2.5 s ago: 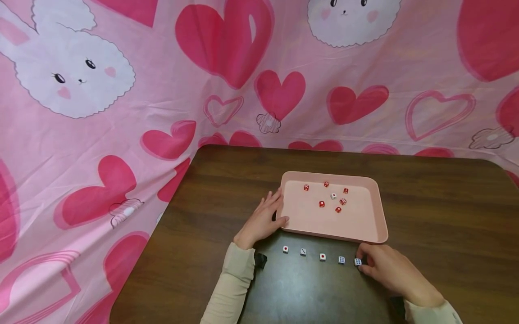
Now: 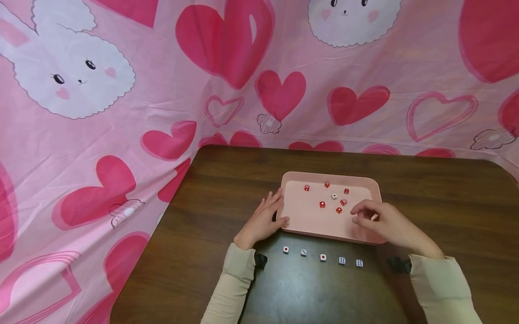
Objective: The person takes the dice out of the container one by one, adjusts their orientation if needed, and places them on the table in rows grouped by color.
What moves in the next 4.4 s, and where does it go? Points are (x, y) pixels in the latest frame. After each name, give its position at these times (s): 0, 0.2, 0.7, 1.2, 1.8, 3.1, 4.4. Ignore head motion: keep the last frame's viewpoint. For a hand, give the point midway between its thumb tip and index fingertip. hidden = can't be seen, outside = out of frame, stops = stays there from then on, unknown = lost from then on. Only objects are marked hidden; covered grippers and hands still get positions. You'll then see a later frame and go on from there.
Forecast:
right hand: (356, 221) (351, 208) (343, 195) (338, 198) stops

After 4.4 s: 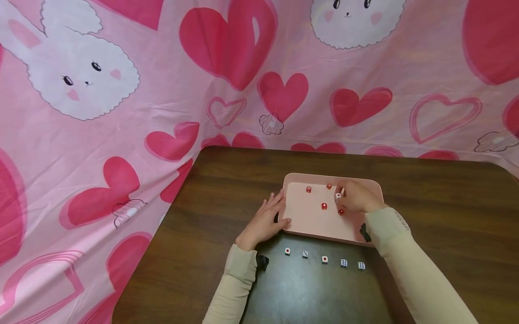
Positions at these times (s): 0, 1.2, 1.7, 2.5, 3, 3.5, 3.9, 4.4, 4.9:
white die with red dot on top: (338, 195) (339, 199) (341, 205) (342, 214) (346, 219) (355, 226) (363, 234) (374, 246) (379, 261)
right hand: (338, 201) (339, 204) (343, 209) (343, 218) (348, 223) (357, 231) (366, 238) (374, 251) (379, 267)

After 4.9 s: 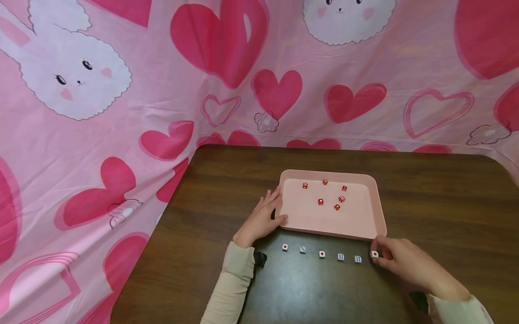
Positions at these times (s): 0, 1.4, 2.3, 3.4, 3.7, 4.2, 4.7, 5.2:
right hand: (375, 261) (374, 268) (375, 266) (370, 207) stops

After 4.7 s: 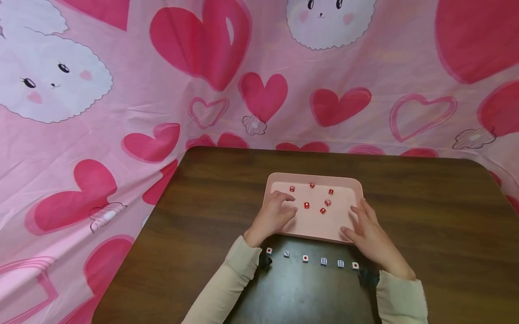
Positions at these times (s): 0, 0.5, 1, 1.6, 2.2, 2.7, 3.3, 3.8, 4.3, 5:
translucent red die: (307, 205) (307, 205) (307, 205) (307, 210) (305, 212) (304, 213) (301, 212) (295, 211) (282, 212) (274, 224)
left hand: (296, 206) (305, 209) (309, 208) (309, 213) (307, 216) (305, 216) (302, 216) (296, 215) (282, 217) (275, 229)

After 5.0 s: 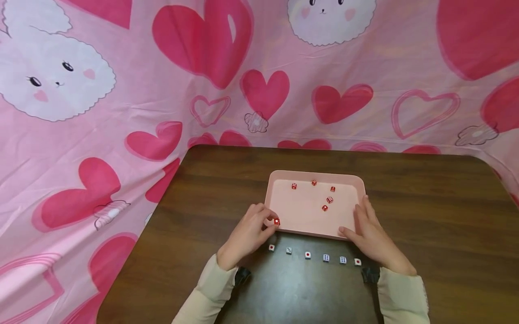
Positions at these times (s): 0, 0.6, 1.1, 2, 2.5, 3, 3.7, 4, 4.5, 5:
translucent red die: (277, 221) (273, 233) (270, 248) (269, 263) stops
left hand: (278, 227) (274, 239) (271, 253) (269, 270) (269, 275) (269, 275) (270, 273) (269, 273) (265, 268) (264, 245)

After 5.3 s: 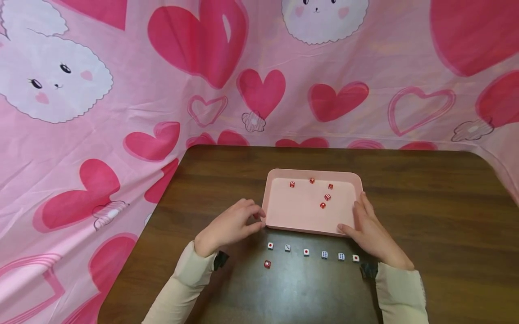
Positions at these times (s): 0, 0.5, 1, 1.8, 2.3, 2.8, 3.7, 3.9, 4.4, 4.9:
left hand: (264, 225) (271, 199) (280, 181) (292, 186) (295, 182) (293, 185) stops

